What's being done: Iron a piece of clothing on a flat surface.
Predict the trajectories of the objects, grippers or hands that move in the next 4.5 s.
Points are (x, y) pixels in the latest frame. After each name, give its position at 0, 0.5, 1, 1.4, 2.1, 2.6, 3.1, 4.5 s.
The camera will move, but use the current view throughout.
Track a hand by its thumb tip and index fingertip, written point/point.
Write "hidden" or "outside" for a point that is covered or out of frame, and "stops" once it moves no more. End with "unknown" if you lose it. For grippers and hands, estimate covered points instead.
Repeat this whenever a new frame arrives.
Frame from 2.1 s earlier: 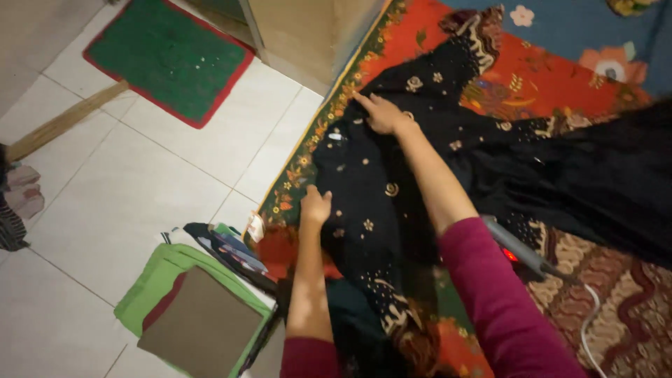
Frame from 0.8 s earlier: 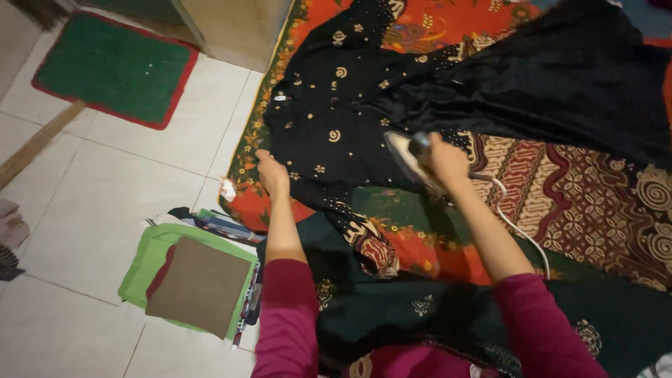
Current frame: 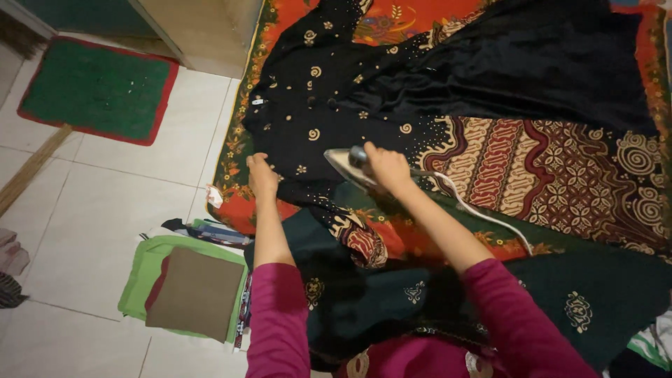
grey and silver electric iron: (363, 170) (487, 157) (440, 150) (449, 161) (519, 151) (600, 170) (533, 188) (437, 110)
left hand: (272, 172)/(264, 156) (267, 154)/(260, 146) (331, 170)/(321, 139) (330, 164)/(316, 140) (381, 156)/(375, 126) (405, 162)/(407, 134) (397, 162)/(396, 135) (321, 176)/(314, 147)
right hand: (370, 160)/(373, 152) (494, 147)/(516, 139) (448, 144)/(453, 131) (456, 156)/(464, 142) (525, 149)/(543, 137) (620, 165)/(637, 163) (547, 187)/(559, 173) (441, 107)/(449, 87)

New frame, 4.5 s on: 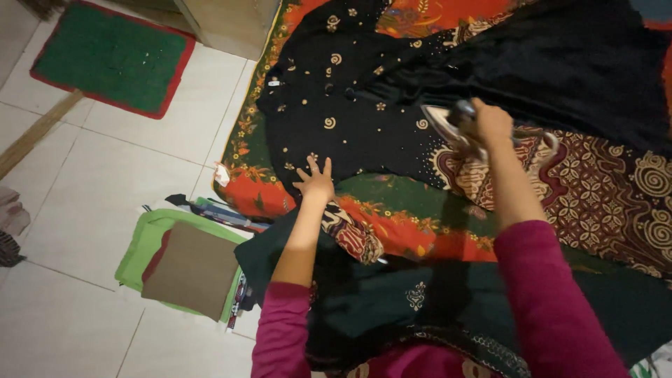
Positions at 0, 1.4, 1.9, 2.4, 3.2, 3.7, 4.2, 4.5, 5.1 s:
grey and silver electric iron: (457, 128) (408, 157) (345, 134) (336, 121) (308, 101) (317, 106) (327, 108) (318, 108) (325, 118)
black dress with batik panel: (445, 105) (450, 109) (449, 101) (461, 94) (461, 94) (463, 87) (456, 78) stops
left hand: (333, 188)/(327, 157) (338, 167)/(337, 164) (329, 167)/(314, 168) (295, 105)/(276, 112) (278, 102)/(276, 113) (302, 138)/(293, 139) (294, 144)/(283, 143) stops
right hand: (463, 126)/(473, 106) (415, 152)/(413, 132) (351, 122)/(347, 114) (337, 108)/(344, 93) (316, 83)/(312, 67) (316, 94)/(316, 77) (332, 99)/(329, 85) (322, 100)/(316, 88) (330, 97)/(324, 87)

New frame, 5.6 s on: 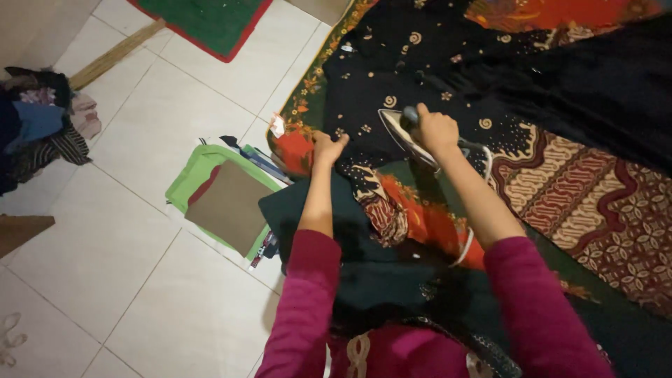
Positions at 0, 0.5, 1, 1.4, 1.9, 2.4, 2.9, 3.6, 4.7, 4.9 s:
grey and silver electric iron: (412, 134) (383, 152) (357, 147) (352, 136) (356, 147) (377, 151) (352, 109) (343, 109) (373, 99) (345, 101)
black dress with batik panel: (511, 107) (501, 105) (494, 107) (501, 108) (500, 109) (492, 110) (504, 117) (502, 110) (502, 115) (504, 120)
left hand: (343, 134)/(327, 135) (319, 159)/(314, 145) (311, 162)/(312, 159) (328, 164)/(317, 163) (325, 177)/(314, 168) (317, 144)/(309, 153) (319, 153)/(316, 158) (316, 150)/(315, 153) (316, 151)/(315, 154) (320, 154)/(318, 159)
right hand: (412, 132)/(418, 115) (391, 141)/(385, 128) (360, 137)/(353, 128) (357, 126)/(353, 118) (362, 135)/(356, 124) (385, 135)/(380, 128) (360, 93)/(357, 81) (349, 96)/(346, 85) (380, 87)/(385, 68) (346, 87)/(358, 75)

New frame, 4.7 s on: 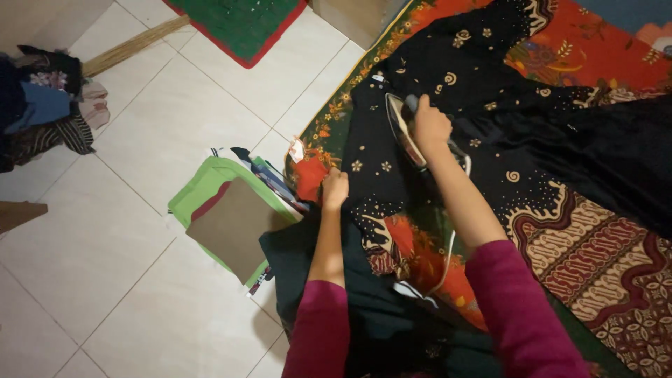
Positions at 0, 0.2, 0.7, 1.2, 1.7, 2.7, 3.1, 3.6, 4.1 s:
grey and silver electric iron: (408, 128) (379, 127) (392, 141) (371, 155) (377, 167) (400, 163) (444, 172) (486, 207) (419, 187)
black dress with batik panel: (542, 160) (543, 165) (541, 155) (538, 145) (537, 142) (535, 158) (532, 157) (538, 162) (539, 160)
left hand: (341, 171)/(339, 174) (345, 175)/(342, 178) (340, 169)/(338, 172) (355, 167)/(349, 174) (351, 194)/(336, 195) (348, 189)/(343, 190) (391, 216)/(383, 199) (378, 207)/(376, 204) (390, 212)/(375, 199)
right hand: (417, 118)/(424, 100) (382, 114)/(396, 103) (401, 126)/(401, 114) (382, 142)/(381, 132) (385, 154)/(381, 143) (409, 155)/(405, 145) (449, 168)/(459, 152) (493, 208)/(499, 188) (421, 185)/(424, 166)

